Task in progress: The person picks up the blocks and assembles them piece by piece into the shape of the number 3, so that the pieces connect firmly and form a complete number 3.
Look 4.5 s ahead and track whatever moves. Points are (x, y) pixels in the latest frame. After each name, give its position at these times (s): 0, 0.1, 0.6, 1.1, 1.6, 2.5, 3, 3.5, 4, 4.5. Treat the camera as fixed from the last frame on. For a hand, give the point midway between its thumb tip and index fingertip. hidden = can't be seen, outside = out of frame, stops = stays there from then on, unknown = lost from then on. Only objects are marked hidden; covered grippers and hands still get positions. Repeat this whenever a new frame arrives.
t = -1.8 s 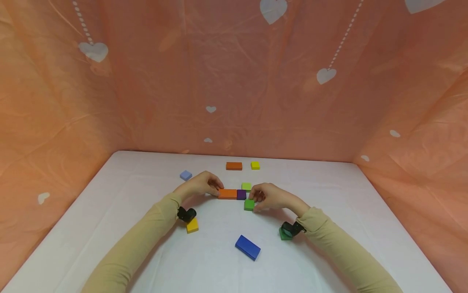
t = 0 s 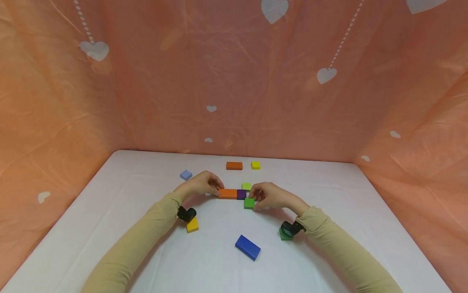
right hand: (249, 204) (249, 204) (250, 203) (261, 198) (276, 202) (283, 225) (284, 231) stops

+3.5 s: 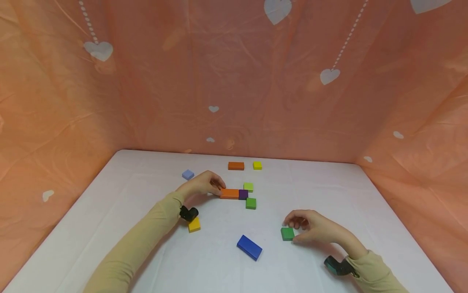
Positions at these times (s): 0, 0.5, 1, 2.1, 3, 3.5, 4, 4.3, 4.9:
dark green square block: (287, 234) (287, 234) (284, 232) (262, 221) (252, 218) (251, 219) (250, 217) (249, 217) (247, 214)
right hand: (286, 234) (286, 234) (284, 232) (261, 221) (251, 219) (250, 219) (249, 218) stops

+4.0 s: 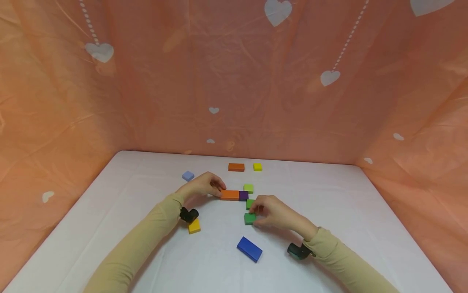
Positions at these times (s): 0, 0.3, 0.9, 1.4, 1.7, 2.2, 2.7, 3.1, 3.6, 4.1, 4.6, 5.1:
left hand: (220, 193) (220, 193) (220, 193) (220, 193) (220, 193) (220, 193) (220, 193) (220, 194) (220, 194) (219, 193) (220, 192) (209, 191)
right hand: (249, 220) (248, 219) (247, 217) (246, 217) (245, 217) (245, 215) (246, 214) (249, 210) (253, 209) (253, 213) (252, 217) (245, 223)

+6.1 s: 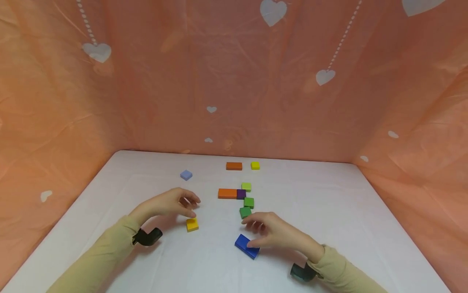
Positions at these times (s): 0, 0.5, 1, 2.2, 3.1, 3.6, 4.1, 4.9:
dark blue rectangular block: (247, 246) (247, 246) (247, 245) (248, 241) (249, 238) (243, 226) (237, 215) (232, 212)
golden yellow square block: (192, 225) (192, 225) (192, 223) (194, 223) (200, 222) (205, 217) (207, 213) (209, 211)
left hand: (194, 210) (192, 218) (192, 223) (193, 226) (200, 223) (205, 219) (207, 215) (208, 213)
right hand: (242, 235) (238, 241) (237, 244) (241, 243) (242, 240) (237, 228) (231, 216) (226, 213)

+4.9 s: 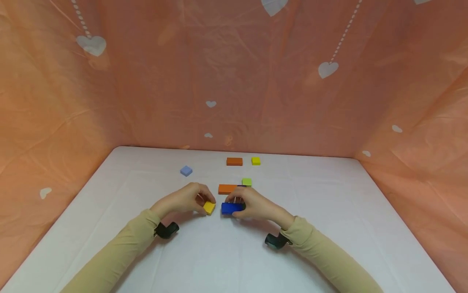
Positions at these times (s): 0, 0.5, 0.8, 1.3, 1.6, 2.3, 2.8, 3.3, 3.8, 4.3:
right hand: (226, 210) (224, 211) (224, 211) (224, 211) (224, 211) (224, 211) (224, 210) (224, 211) (227, 205) (241, 176)

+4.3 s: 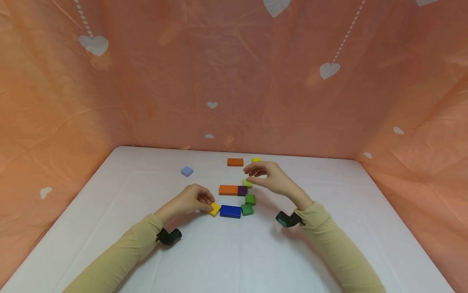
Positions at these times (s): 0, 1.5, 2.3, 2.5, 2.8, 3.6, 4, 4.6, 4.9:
right hand: (242, 177) (262, 163) (259, 161) (257, 161) (256, 162) (254, 164) (255, 165) (253, 167) (251, 169)

